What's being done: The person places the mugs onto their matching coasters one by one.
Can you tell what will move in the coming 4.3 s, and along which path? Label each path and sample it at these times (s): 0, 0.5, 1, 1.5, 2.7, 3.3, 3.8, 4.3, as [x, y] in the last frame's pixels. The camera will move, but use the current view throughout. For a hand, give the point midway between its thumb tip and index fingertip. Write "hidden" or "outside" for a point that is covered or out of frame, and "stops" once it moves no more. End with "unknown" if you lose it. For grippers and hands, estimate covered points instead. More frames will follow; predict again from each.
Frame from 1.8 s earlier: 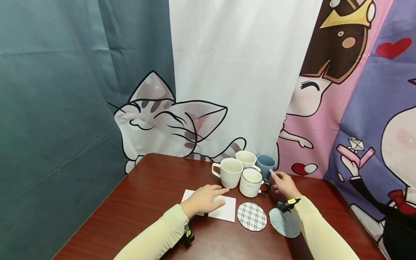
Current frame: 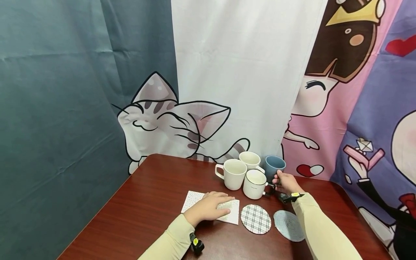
blue mug: [274, 168] [284, 170] [291, 173] [296, 177] [302, 200] [298, 210] stops
left hand: [232, 205] [237, 210] [251, 214] [268, 221] [278, 236] stops
right hand: [276, 176] [285, 175] [292, 178] [298, 184] [306, 211] [302, 224] stops

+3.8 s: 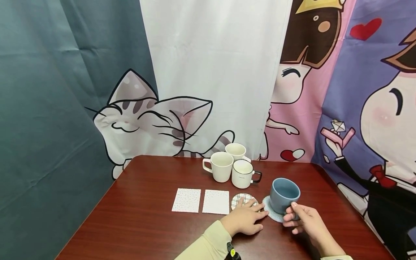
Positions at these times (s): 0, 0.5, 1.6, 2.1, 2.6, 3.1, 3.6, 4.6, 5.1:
left hand: [267, 222] [268, 222] [268, 224] [268, 224] [268, 224] [251, 216] [236, 212] stops
right hand: [289, 209] [287, 208] [284, 207] [284, 208] [283, 208] [294, 207] [309, 205] [269, 154] [241, 162]

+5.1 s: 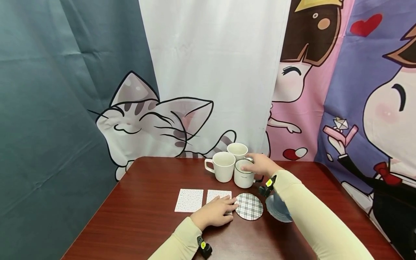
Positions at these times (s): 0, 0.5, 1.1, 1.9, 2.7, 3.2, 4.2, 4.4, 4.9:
right hand: [243, 162] [240, 166] [240, 166] [239, 167] [246, 157] [248, 178] [241, 180] [241, 180] [247, 184]

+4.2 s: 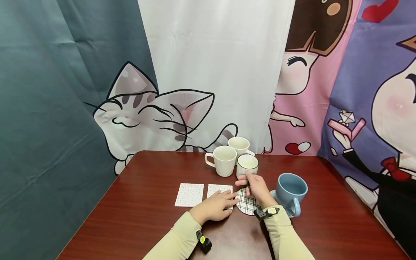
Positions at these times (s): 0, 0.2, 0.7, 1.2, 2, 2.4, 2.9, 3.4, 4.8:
white mug with black rim and handle: [247, 168] [247, 170] [251, 172] [254, 181] [252, 191] stops
right hand: [242, 176] [242, 176] [248, 180] [252, 192] [251, 205] [248, 205] [248, 205] [249, 206] [255, 208]

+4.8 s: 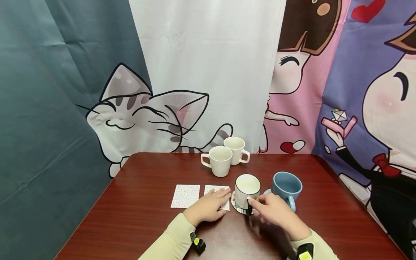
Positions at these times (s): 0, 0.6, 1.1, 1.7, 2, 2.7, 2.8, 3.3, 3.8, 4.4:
left hand: [229, 203] [209, 199] unknown
right hand: [251, 207] [252, 208] [254, 191] [250, 142] [248, 141] [243, 154] [242, 156] [239, 156] [238, 154] [241, 151]

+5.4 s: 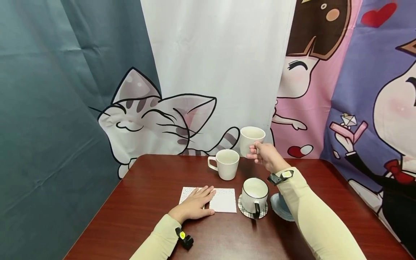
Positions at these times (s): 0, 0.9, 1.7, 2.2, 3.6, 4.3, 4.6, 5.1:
plain white mug: [252, 142] [240, 148] [228, 169] [223, 182] [221, 188] stops
right hand: [252, 146] [243, 155] [228, 180] [223, 193] [218, 199] [215, 198] [215, 198] [212, 205]

